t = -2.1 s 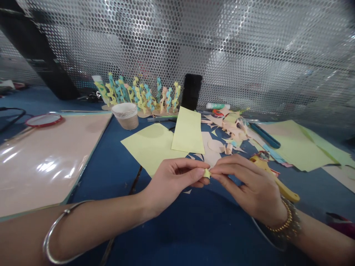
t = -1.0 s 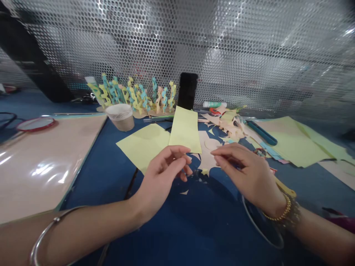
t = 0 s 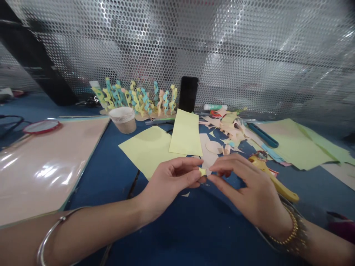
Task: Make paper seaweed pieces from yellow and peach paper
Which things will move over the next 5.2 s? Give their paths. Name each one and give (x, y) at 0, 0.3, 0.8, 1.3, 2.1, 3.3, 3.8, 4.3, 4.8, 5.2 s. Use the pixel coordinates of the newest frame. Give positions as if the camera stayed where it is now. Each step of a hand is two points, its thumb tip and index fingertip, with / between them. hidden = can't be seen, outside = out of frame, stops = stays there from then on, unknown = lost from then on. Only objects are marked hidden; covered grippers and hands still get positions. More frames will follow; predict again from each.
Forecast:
left hand: (204, 171)/(204, 164) (204, 173)/(201, 169) (206, 176)/(203, 173) (206, 176)/(204, 174) (206, 177)/(206, 173) (205, 176)/(207, 170) (207, 178)/(207, 169) (209, 181)/(201, 170) (210, 182)/(206, 172) (207, 177)/(207, 169)
right hand: (212, 176)/(208, 172) (213, 176)/(210, 177) (213, 176)/(210, 177) (212, 176)/(211, 180) (213, 174)/(210, 178) (215, 176)/(210, 177) (213, 177)/(209, 178) (214, 176)/(211, 178) (214, 176)/(210, 180) (215, 174)/(210, 174)

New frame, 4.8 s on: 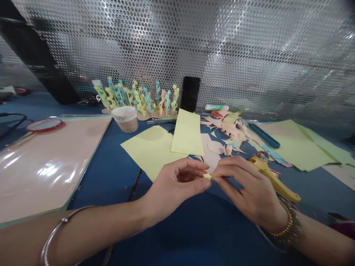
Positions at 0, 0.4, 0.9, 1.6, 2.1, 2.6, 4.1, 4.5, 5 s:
small yellow paper star: (207, 177) (207, 175) (208, 177) (209, 176) (211, 181) (211, 184) (209, 182) (209, 176) (207, 178)
left hand: (213, 182)/(208, 172) (210, 176)/(209, 169) (211, 180)/(211, 175) (210, 180)/(207, 172) (204, 179)/(206, 183) (201, 178)/(205, 184) (201, 177)/(203, 185) (208, 181)/(208, 176) (209, 183)/(210, 174)

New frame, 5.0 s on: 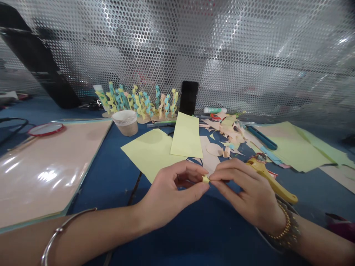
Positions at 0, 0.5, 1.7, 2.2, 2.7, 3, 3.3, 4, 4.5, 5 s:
small yellow paper star: (206, 180) (205, 179) (208, 179) (208, 179) (207, 183) (209, 190) (210, 198) (208, 183) stops
left hand: (208, 185)/(208, 176) (208, 184)/(205, 178) (208, 187)/(205, 180) (205, 181)/(206, 177) (202, 178)/(202, 185) (202, 182)/(205, 191) (203, 187)/(206, 194) (199, 180)/(201, 184) (202, 185)/(204, 177) (200, 180)/(202, 181)
right hand: (215, 180)/(211, 182) (213, 180)/(211, 183) (215, 179)/(213, 182) (216, 177)/(214, 180) (215, 181)/(213, 185) (214, 182)/(209, 184) (215, 190)/(214, 198) (219, 186)/(215, 186) (216, 180)/(216, 185) (212, 184)/(213, 188)

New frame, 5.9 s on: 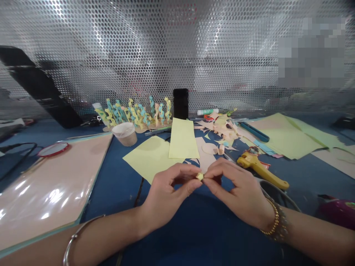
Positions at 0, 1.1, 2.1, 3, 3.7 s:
small yellow paper star: (200, 177) (197, 174) (198, 169) (199, 174) (136, 136)
left hand: (199, 180)/(198, 172) (200, 178)/(197, 162) (197, 172)/(198, 166) (201, 176)/(197, 173) (137, 134)/(135, 134)
right hand: (206, 179)/(207, 182) (206, 175)/(201, 177) (205, 171)/(203, 171) (204, 172)/(202, 175) (219, 145)/(215, 144)

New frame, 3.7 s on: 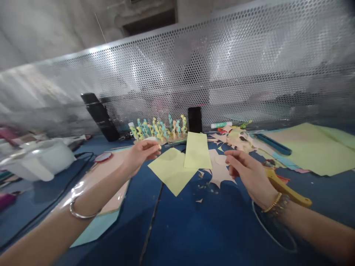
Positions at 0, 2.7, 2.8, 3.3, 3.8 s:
wide yellow paper sheet: (172, 170) (174, 172) (175, 172) (174, 167) (187, 195)
left hand: (160, 146)/(159, 145) (195, 164)/(196, 163) (196, 167)/(196, 158) (178, 188)/(178, 170) (166, 197)/(181, 190)
right hand: (227, 155)/(225, 155) (225, 158)/(224, 158) (226, 159)/(224, 158) (223, 161)/(221, 160) (222, 182)/(214, 171)

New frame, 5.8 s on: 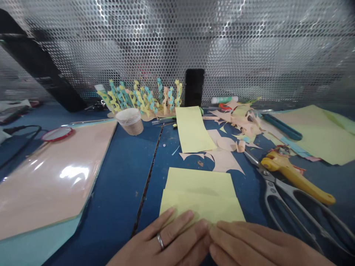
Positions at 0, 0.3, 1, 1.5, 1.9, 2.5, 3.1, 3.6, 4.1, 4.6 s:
wide yellow paper sheet: (201, 198) (200, 198) (201, 201) (201, 202) (201, 202) (201, 202) (201, 203) (201, 203) (204, 213) (208, 222)
left hand: (188, 262)/(210, 241) (186, 262)/(207, 243) outside/(204, 248) outside/(204, 249) outside/(203, 251) outside/(201, 252) (184, 263)/(201, 248) outside/(204, 252) outside/(205, 257) outside/(207, 254)

